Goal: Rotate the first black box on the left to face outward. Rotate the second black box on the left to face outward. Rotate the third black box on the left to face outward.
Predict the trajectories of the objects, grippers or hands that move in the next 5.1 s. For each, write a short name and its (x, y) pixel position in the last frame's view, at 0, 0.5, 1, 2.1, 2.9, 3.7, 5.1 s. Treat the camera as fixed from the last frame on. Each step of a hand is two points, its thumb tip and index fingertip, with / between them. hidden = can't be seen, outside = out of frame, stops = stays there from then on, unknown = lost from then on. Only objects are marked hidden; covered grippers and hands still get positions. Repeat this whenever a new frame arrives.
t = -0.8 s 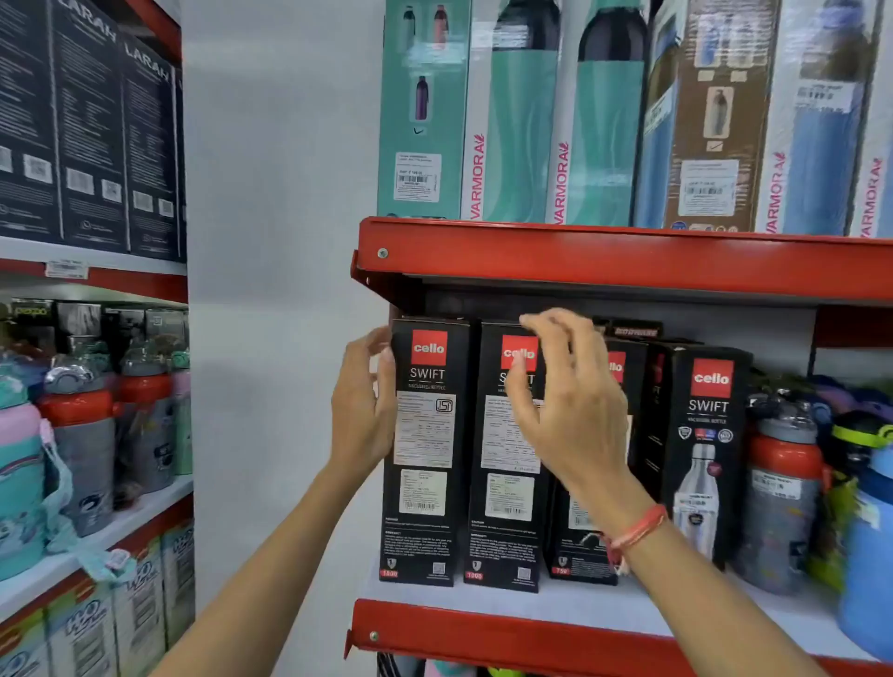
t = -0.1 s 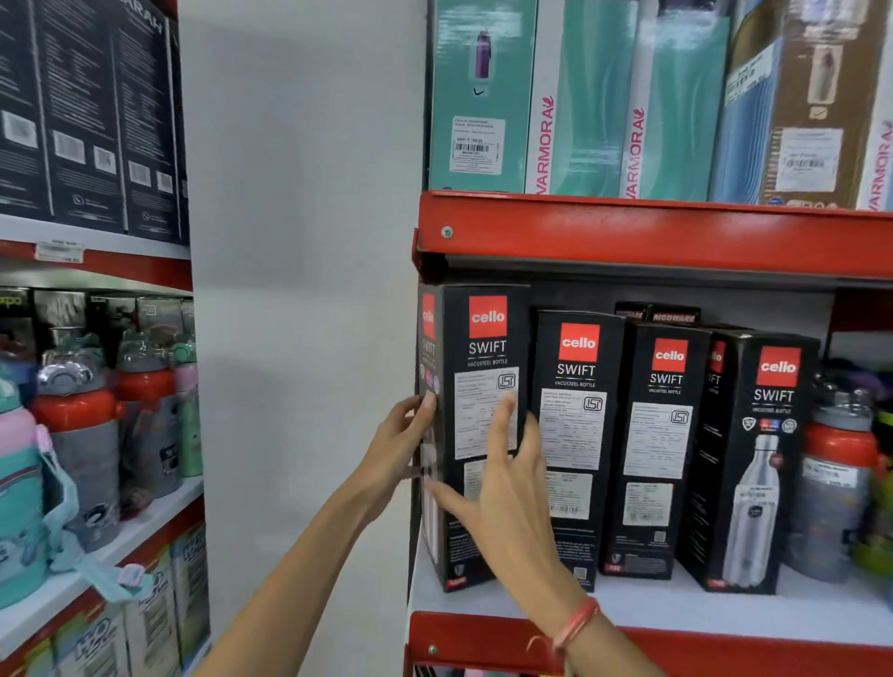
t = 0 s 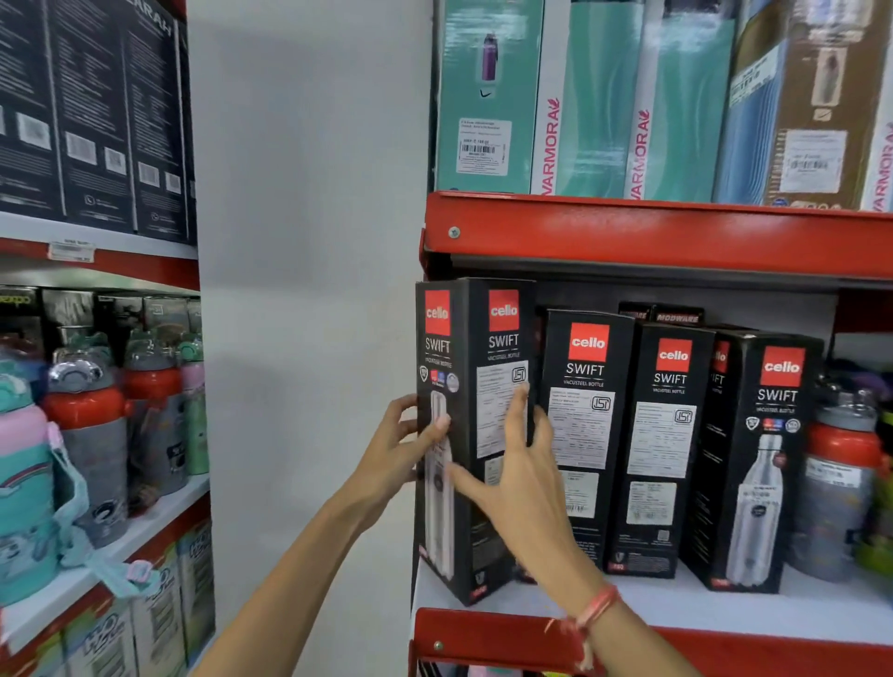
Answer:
black Cello Swift bottle box: (472, 437) (466, 443) (477, 448) (500, 457) stops
black Cello Swift bottle box: (580, 447) (580, 447) (580, 447) (631, 454) (594, 446) (604, 448) (615, 456)
left hand: (445, 416)/(431, 398) (457, 453)/(421, 389) (465, 452)/(431, 395) (601, 481)/(549, 406) (576, 482)/(526, 412) (546, 471)/(532, 395) (706, 499)/(649, 425)
right hand: (439, 460)/(522, 377) (473, 468)/(515, 378) (493, 453)/(523, 398) (627, 497)/(694, 382) (612, 452)/(641, 363) (610, 448)/(628, 377) (712, 476)/(735, 380)

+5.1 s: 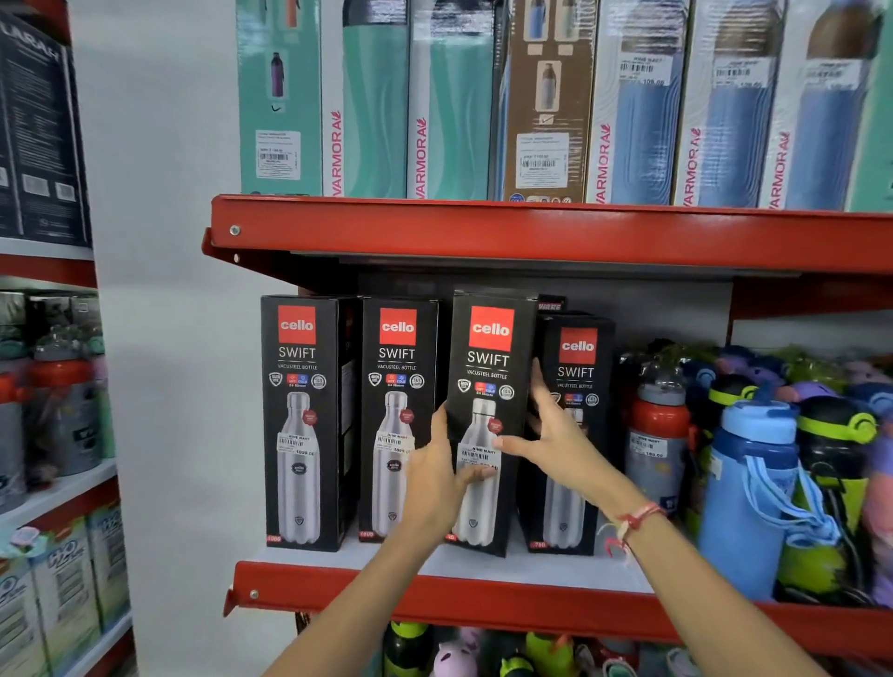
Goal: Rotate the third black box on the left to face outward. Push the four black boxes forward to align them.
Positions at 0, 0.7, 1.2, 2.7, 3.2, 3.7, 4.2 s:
black Cello Swift bottle box: (396, 419) (396, 419) (396, 419) (384, 420) (385, 431) stops
black Cello Swift bottle box: (486, 422) (440, 435) (475, 425) stops
left hand: (492, 464)/(452, 400) (424, 473)/(396, 422) (276, 456)/(283, 441) (356, 473)/(348, 453) (320, 499)/(348, 482) (312, 513)/(353, 524) (461, 477)/(445, 471)
right hand: (494, 443)/(530, 358) (457, 445)/(484, 382) (343, 449)/(357, 416) (415, 471)/(436, 450) (412, 493)/(426, 459) (423, 508)/(429, 472) (498, 474)/(510, 458)

